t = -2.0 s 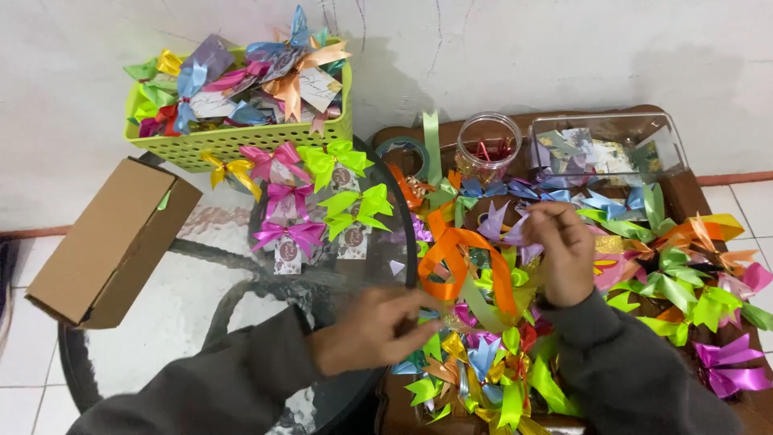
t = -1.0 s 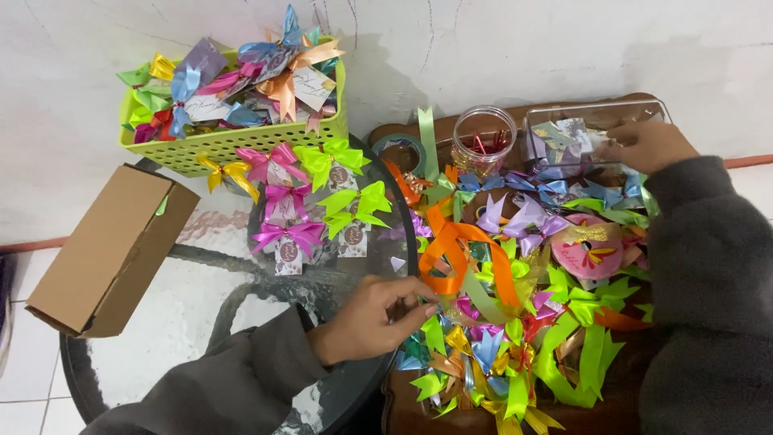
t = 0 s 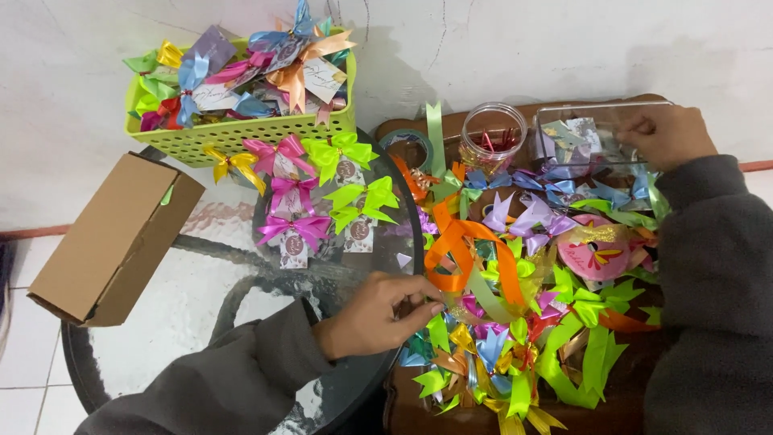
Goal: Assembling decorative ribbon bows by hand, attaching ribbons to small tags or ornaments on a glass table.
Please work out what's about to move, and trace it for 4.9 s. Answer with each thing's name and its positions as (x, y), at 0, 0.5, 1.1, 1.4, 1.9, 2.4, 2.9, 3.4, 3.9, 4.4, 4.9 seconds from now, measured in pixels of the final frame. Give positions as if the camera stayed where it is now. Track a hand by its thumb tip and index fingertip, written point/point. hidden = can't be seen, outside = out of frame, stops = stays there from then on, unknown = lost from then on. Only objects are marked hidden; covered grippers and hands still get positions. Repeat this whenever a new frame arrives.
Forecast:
small white floral paper tag: hidden hidden hidden hidden (584, 139) (442, 282) (438, 285) (437, 285) (438, 286) (438, 284) (435, 281)
light blue satin bow: (621, 195) (621, 195) (621, 195) (621, 195) (621, 195) (621, 195) (621, 195) (600, 190) (602, 196) (611, 193) (513, 254)
left hand: (440, 307)/(447, 304) (441, 307)/(448, 303) (440, 309)/(446, 306) (439, 309)/(446, 304) (438, 304)/(446, 301) (434, 276)/(435, 296) (425, 284)/(425, 303) (429, 287)/(418, 305) (428, 288)/(418, 304) (430, 291)/(419, 297) (428, 286)/(417, 290)
right hand: (620, 133)/(623, 135) (621, 141)/(616, 128) (646, 120)/(640, 125) (638, 124)/(642, 119) (610, 135)/(612, 130) (439, 304)/(437, 296) (518, 230)/(518, 229) (602, 196)/(601, 189) (604, 208)/(609, 188) (608, 169)/(628, 183) (523, 248)/(528, 242)

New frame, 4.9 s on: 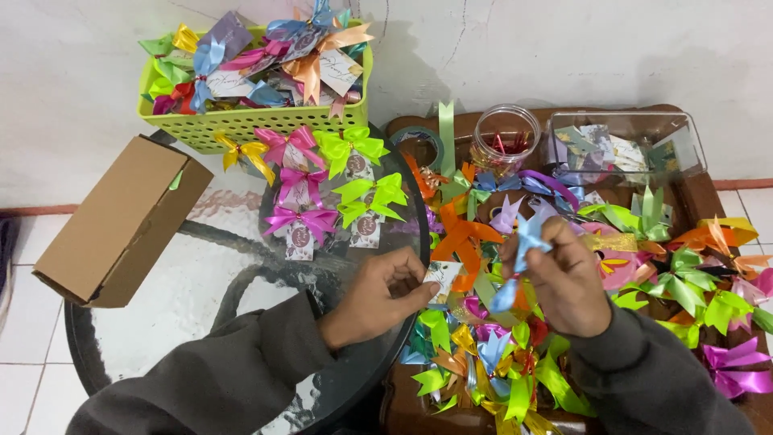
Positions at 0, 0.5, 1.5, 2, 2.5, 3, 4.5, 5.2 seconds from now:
small white floral paper tag: (441, 279) (424, 273) (414, 280) (425, 260) (446, 225) (458, 194) (459, 189) (455, 196)
light blue satin bow: (522, 256) (485, 272) (455, 267) (472, 246) (498, 205) (515, 179) (524, 180) (518, 176)
left hand: (434, 284)/(423, 287) (427, 282)/(412, 287) (445, 285)/(451, 278) (458, 265)/(458, 267) (474, 232)/(479, 216) (493, 200)/(473, 228) (498, 202)/(511, 189) (492, 204)/(504, 183)
right hand: (532, 251)/(538, 246) (498, 265)/(500, 269) (461, 298)/(456, 277) (470, 273)/(469, 260) (496, 240)/(497, 227) (510, 215)/(511, 200) (529, 200)/(529, 182) (521, 211)/(532, 188)

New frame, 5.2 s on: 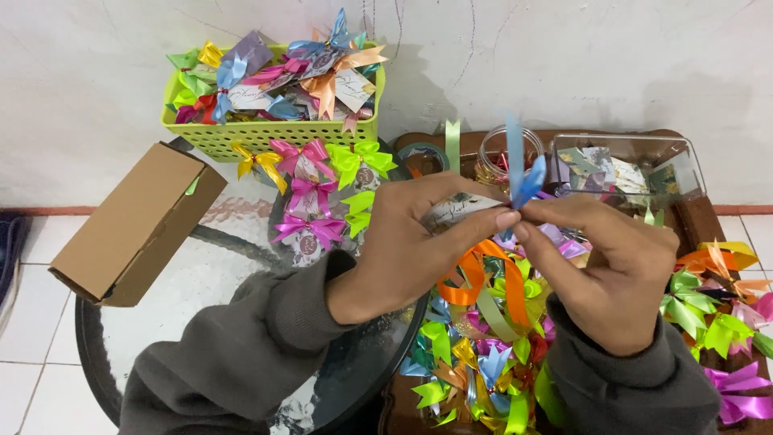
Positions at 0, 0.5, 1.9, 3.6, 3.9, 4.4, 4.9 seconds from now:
small white floral paper tag: (461, 210) (462, 223) (454, 212) (455, 225) (455, 228) (450, 230) (451, 223)
light blue satin bow: (521, 193) (512, 201) (518, 200) hidden hidden (516, 220) (516, 220)
left hand: (496, 219)/(507, 199) (496, 239)/(506, 209) (481, 222)/(507, 197) (489, 234)/(515, 216) (487, 239)/(515, 223) (487, 237)/(512, 218) (489, 232)/(514, 216)
right hand: (523, 227)/(534, 205) (529, 232)/(533, 222) (536, 208)/(530, 194) (477, 205)/(484, 198) (509, 216)/(509, 203) (481, 251)/(487, 235) (447, 331)/(449, 300)

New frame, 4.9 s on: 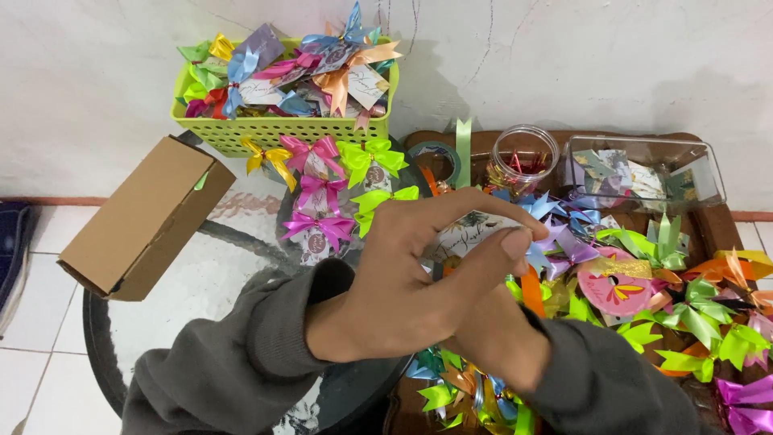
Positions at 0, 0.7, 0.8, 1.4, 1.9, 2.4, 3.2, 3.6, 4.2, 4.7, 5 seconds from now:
small white floral paper tag: (475, 231) (471, 204) (470, 194) (481, 180) (483, 181) (496, 207) (495, 213) (473, 187) stops
peach satin bow: (460, 381) hidden hidden hidden (500, 280) (535, 236) (541, 254) (525, 229) (525, 203) (517, 194) (521, 207)
left hand: (516, 242)/(541, 225) (503, 221)/(531, 201) (497, 213)/(526, 191) (495, 182)/(529, 175) (497, 184)/(527, 185) (534, 235)/(542, 216) (545, 250)/(539, 230) (531, 211)/(517, 196) (528, 210)/(518, 186) stops
right hand: (455, 334)/(457, 302) (445, 348)/(453, 364) (442, 350)/(449, 365) (479, 358)/(465, 343) (550, 254)/(533, 244) (574, 188)/(562, 190) (550, 199)/(550, 195) (523, 228)/(537, 199) (533, 216)/(540, 198) (531, 210)/(544, 199) (540, 209)/(543, 209)

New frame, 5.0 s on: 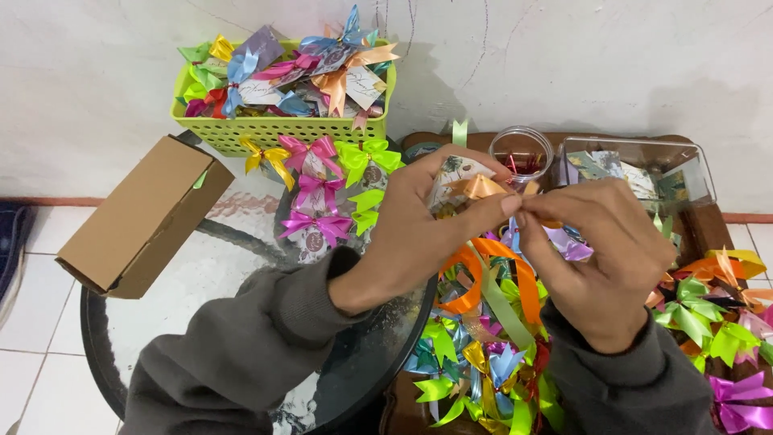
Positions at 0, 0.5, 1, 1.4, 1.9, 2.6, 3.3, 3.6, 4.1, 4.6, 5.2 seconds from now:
small white floral paper tag: (457, 176) (459, 186) (458, 187) (458, 185) (461, 184) (460, 186) (458, 187) (460, 193) (470, 201) (478, 208) (489, 219)
peach satin bow: (501, 193) (512, 203) (512, 206) (515, 202) (497, 199) (503, 216) (528, 193) (540, 190) (561, 199) (578, 203) (551, 198)
left hand: (515, 200)/(506, 178) (515, 213)/(515, 186) (511, 212)/(513, 187) (512, 206)/(513, 181) (510, 206)/(512, 187) (509, 225)/(526, 207) (501, 215)/(513, 181) (505, 218)/(514, 191) (520, 235)/(529, 204) (505, 215)/(531, 192) (520, 234)/(527, 218)
right hand: (527, 202)/(530, 203) (531, 207)/(545, 208) (528, 208)/(534, 197) (521, 201)/(529, 200) (523, 204)/(528, 203) (530, 210)/(533, 213) (581, 199)/(581, 200) (544, 214)/(544, 219) (562, 214)/(563, 201) (575, 218)/(567, 203) (541, 224)/(545, 205)

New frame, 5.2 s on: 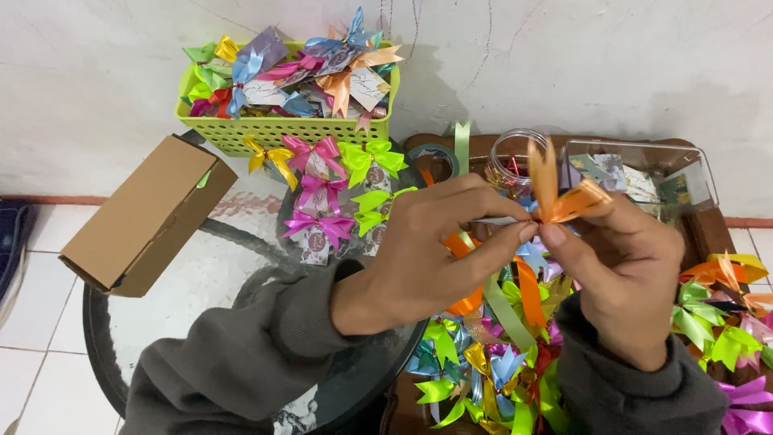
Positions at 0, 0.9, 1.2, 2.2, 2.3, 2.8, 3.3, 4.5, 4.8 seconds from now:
small white floral paper tag: (494, 221) (475, 200) (474, 195) (488, 194) (492, 196) (533, 218) (539, 217) (532, 230) (537, 231)
peach satin bow: (556, 201) (519, 224) (511, 223) (504, 231) (496, 242) (497, 252) (502, 252) (536, 232) (529, 240)
left hand: (524, 236)/(532, 220) (516, 214)/(525, 199) (518, 225)/(524, 206) (510, 187)/(526, 199) (501, 183)/(506, 204) (513, 212)/(536, 217) (508, 224)/(528, 199) (523, 259)/(545, 222) (522, 255)/(539, 227)
right hand: (545, 227)/(549, 207) (542, 233)/(552, 224) (541, 240)/(552, 231) (540, 249)/(558, 243) (534, 257)/(550, 250) (524, 262)/(537, 246) (541, 246)/(552, 244) (556, 233)/(584, 198) (546, 243)/(554, 216)

